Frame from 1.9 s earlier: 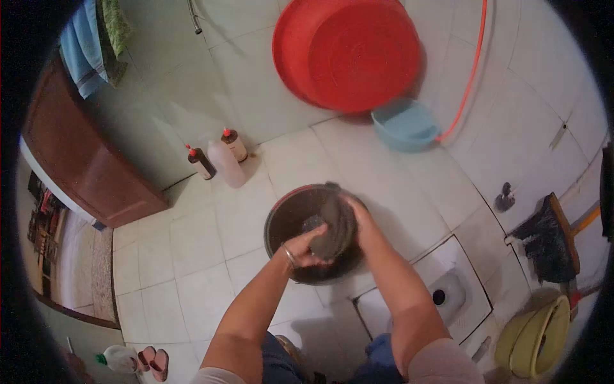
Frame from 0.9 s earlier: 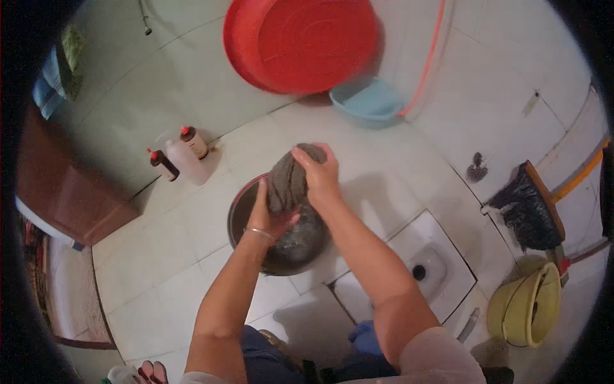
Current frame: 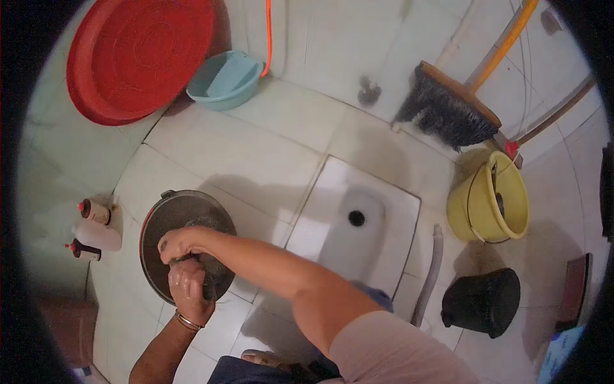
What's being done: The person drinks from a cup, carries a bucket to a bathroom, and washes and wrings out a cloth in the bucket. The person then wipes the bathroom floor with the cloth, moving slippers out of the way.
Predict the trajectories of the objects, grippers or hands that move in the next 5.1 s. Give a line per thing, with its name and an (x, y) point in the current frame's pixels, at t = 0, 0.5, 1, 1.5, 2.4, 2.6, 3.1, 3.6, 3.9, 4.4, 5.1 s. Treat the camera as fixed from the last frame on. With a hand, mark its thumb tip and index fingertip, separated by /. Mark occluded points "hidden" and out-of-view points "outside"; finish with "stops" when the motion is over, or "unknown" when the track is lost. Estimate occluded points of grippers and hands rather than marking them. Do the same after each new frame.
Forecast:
dark gray cloth: (187, 259) (178, 276) (237, 208) (346, 259) (322, 280) (335, 277) (330, 286) (304, 288) (315, 267) (299, 248) (270, 323)
dark gray bucket with red handle: (188, 246) (188, 246) (188, 246) (203, 233) (293, 214) (312, 208) (305, 206) (339, 206) (269, 195) (203, 217) (253, 190)
left hand: (207, 286)/(202, 271) (209, 286)/(212, 274) (146, 273)/(121, 263) (160, 259)/(154, 248) (268, 198)/(267, 187) (302, 187)/(302, 175) (370, 186)/(367, 176) (413, 209)/(411, 199) (252, 188)/(245, 171) (172, 262)/(171, 261) (202, 232)/(202, 224)
right hand: (166, 262)/(166, 261) (167, 261)/(163, 260) (233, 172)/(233, 171) (354, 227)/(347, 227) (329, 255)/(330, 245) (347, 245)/(352, 234) (336, 257)/(334, 249) (330, 254)/(329, 245) (320, 234)/(321, 215) (310, 231)/(305, 218) (461, 217)/(463, 208)

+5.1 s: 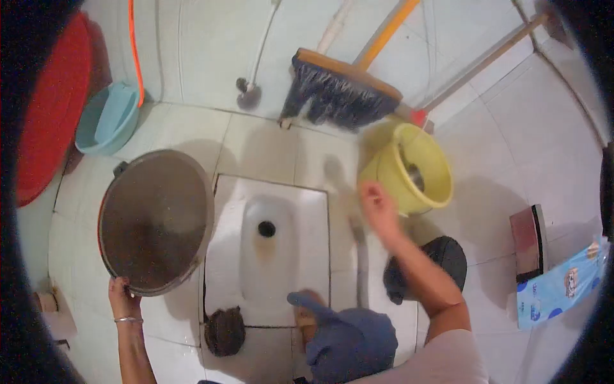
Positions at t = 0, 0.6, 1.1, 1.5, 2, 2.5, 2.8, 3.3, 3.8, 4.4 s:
dark gray bucket with red handle: (156, 222) (157, 224) (157, 229) (154, 232) (153, 232) (152, 235) (149, 238) (160, 228) stops
long-handled metal ladle: (412, 173) (414, 177) (430, 194) (432, 169) (375, 159) (204, 213) (190, 219) (451, 137) (441, 190) (435, 172)
right hand: (363, 197)/(363, 187) (419, 173)/(415, 175) (427, 194)/(431, 198) (451, 197)/(450, 199) (458, 234)/(440, 208) (304, 293)/(288, 248) (303, 287)/(272, 260) (462, 209)/(468, 185) (437, 193)/(441, 192) (461, 200)/(459, 204)

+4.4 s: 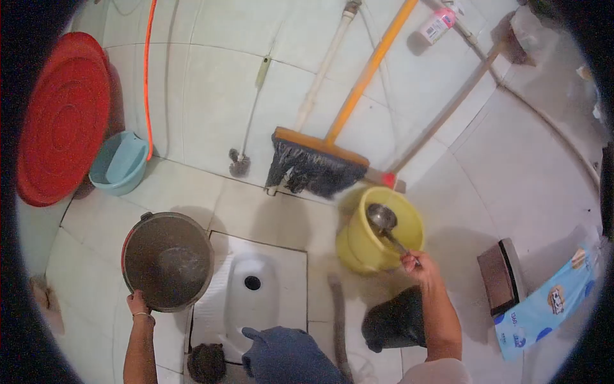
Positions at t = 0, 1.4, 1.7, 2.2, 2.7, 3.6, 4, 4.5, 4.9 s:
long-handled metal ladle: (388, 229) (233, 220) (387, 215) (392, 243) (387, 237) (235, 243) (187, 243) (375, 217) (385, 221)
left hand: (139, 290)/(137, 291) (138, 291)/(133, 292) (133, 285)/(131, 286) (131, 292)/(128, 292) (134, 291)/(132, 290) (143, 294)/(133, 276) (149, 296)/(141, 281) (145, 290)/(121, 275) (170, 297)/(170, 293)
right hand: (410, 249)/(408, 253) (303, 291)/(288, 273) (401, 257)/(406, 245) (394, 245)/(398, 245) (413, 248)/(412, 252) (310, 285)/(300, 268) (266, 296)/(247, 275) (385, 251)/(383, 250) (369, 209)/(363, 208)

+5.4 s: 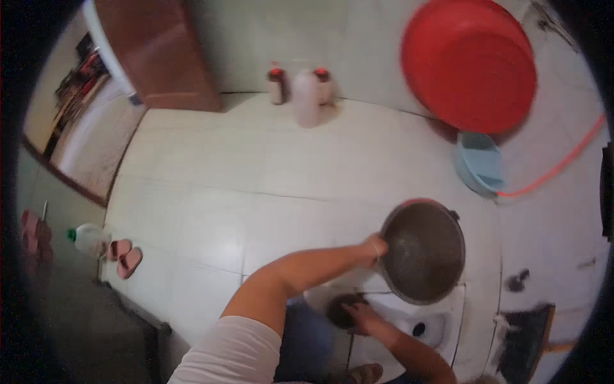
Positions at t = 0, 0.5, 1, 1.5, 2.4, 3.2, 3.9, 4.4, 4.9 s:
dark gray cloth: (345, 310) (380, 301) (346, 210) (364, 213) (348, 215) (346, 206) (358, 201) (371, 192) (361, 197)
dark gray bucket with red handle: (421, 251) (368, 221) (358, 215) stops
left hand: (385, 246)/(388, 244) (327, 220)/(332, 216) (310, 205)/(300, 184) (331, 214)/(338, 198) (326, 219)/(330, 209) (344, 174)/(356, 187) (347, 179)/(349, 173) (350, 159)/(354, 158) (345, 180)/(359, 194)
right hand: (352, 327)/(347, 307) (376, 298)/(369, 278) (355, 209)/(357, 193) (337, 221)/(339, 206) (343, 222)/(347, 206) (345, 182)/(347, 193) (367, 221)/(374, 212) (357, 218)/(364, 208) (334, 207)/(337, 192)

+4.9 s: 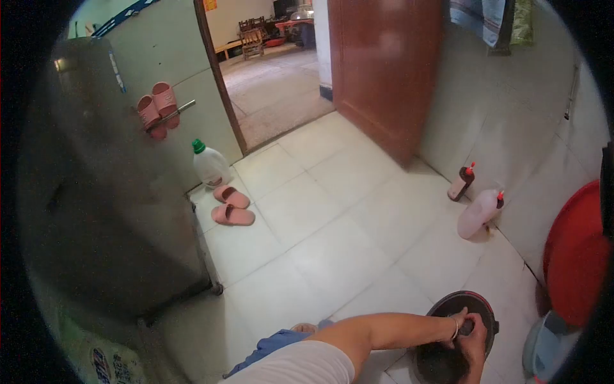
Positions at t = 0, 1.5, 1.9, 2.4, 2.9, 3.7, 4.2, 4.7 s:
dark gray cloth: (465, 329) (476, 340) (467, 343) (514, 318) (491, 337) (468, 331) (481, 320) (425, 252)
left hand: (466, 310)/(464, 325) (483, 344)/(471, 338) (453, 352)/(472, 317) (505, 307)/(494, 308) (487, 341)/(507, 323) (441, 360)/(445, 358) (465, 321)/(480, 303) (410, 241)/(419, 243)
right hand: (457, 331)/(466, 321) (501, 321)/(490, 316) (478, 322)/(478, 319) (543, 319)/(538, 310) (503, 320)/(499, 312) (468, 319)/(473, 315) (508, 315)/(501, 311) (445, 379)/(442, 374)

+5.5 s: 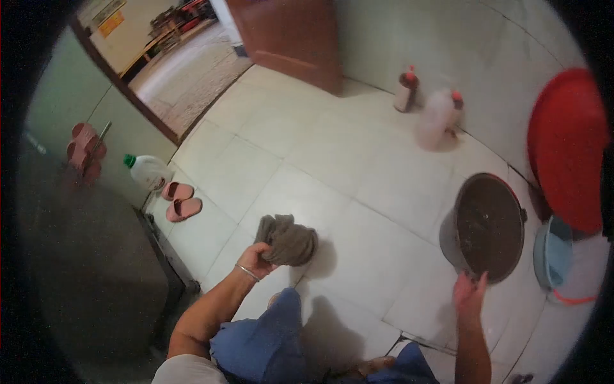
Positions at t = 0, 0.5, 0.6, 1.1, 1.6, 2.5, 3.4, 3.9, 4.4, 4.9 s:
dark gray cloth: (287, 241) (291, 258) (303, 245) (342, 234) (276, 216) (371, 248) (248, 235) (318, 211) (221, 170) (205, 189)
left hand: (268, 242)/(276, 237) (267, 237)/(277, 237) (268, 233)/(270, 232) (250, 252)/(250, 251) (234, 242)/(233, 239) (269, 242)/(269, 235) (213, 251)/(206, 247) (263, 248)/(245, 244) (213, 227)/(199, 218) (213, 223)/(201, 214)
right hand: (477, 273)/(468, 268) (316, 255)/(319, 260) (338, 237)/(343, 243) (348, 233)/(370, 211) (285, 223)/(285, 205) (373, 265)/(385, 251) (254, 247)/(248, 228) (292, 226)/(286, 216) (224, 175)/(222, 157) (213, 183)/(202, 181)

